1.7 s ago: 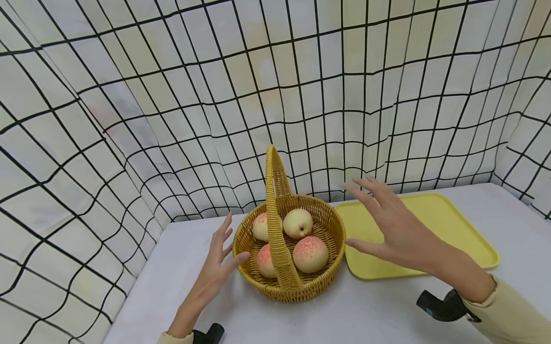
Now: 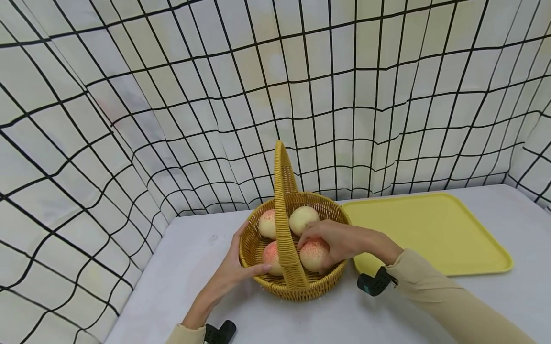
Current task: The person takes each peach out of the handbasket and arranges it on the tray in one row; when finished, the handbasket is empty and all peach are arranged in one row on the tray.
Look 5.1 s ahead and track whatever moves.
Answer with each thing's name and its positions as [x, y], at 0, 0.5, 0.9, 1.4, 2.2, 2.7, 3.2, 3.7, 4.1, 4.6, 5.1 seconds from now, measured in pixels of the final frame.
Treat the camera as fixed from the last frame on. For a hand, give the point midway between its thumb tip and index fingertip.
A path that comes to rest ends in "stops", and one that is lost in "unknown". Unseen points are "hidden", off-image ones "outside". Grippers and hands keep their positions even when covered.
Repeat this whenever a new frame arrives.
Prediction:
pink and yellow peach: [314, 254] [333, 227] [377, 210] [377, 225] [367, 228] stops
right hand: [299, 258] [315, 229] [354, 213] [357, 227] [345, 229] [345, 228] [341, 209] [280, 236] [263, 252] [255, 261] [262, 258]

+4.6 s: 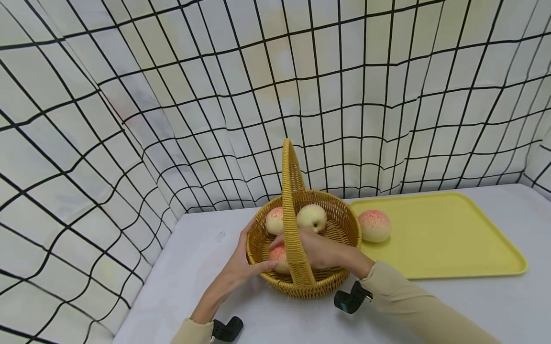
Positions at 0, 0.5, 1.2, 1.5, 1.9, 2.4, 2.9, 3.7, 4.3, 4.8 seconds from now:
pink and yellow peach: [283, 257] [290, 256] [384, 212] [416, 212] [420, 221] [411, 226] stops
right hand: [263, 258] [269, 255] [363, 213] [393, 214] [397, 221] [390, 226] [391, 224] [377, 201] [304, 205] [295, 214]

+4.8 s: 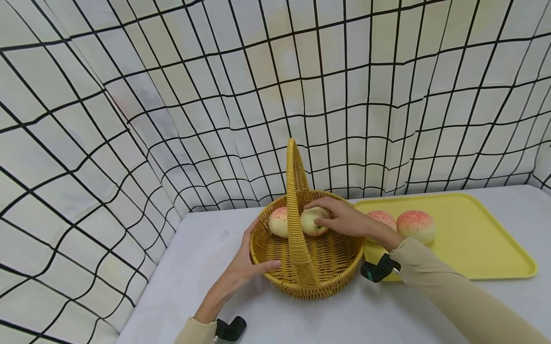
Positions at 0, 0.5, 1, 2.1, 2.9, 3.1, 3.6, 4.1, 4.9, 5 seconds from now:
pink and yellow peach: [315, 221] [316, 228] [315, 232] [318, 248] [324, 234] [349, 214] [454, 206] [468, 225] [457, 226] [457, 226]
right hand: [299, 214] [299, 222] [296, 231] [299, 252] [305, 237] [331, 217] [430, 206] [445, 223] [432, 225] [434, 223]

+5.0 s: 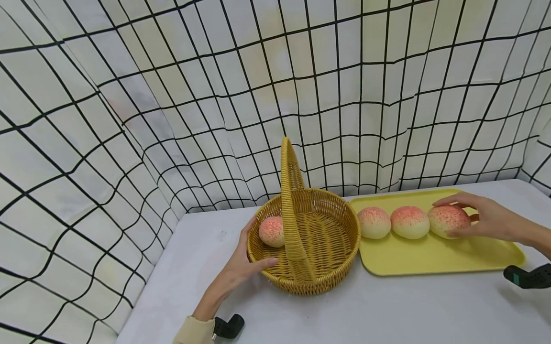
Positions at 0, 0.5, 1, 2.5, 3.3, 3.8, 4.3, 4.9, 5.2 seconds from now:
pink and yellow peach: [273, 231] [273, 231] [273, 231] [273, 235] [296, 214] [403, 195] [501, 205] [489, 219] [488, 218]
right hand: [426, 219] [402, 197] [303, 212] [255, 239] [278, 223] [382, 200] [471, 203] [463, 215] [462, 215]

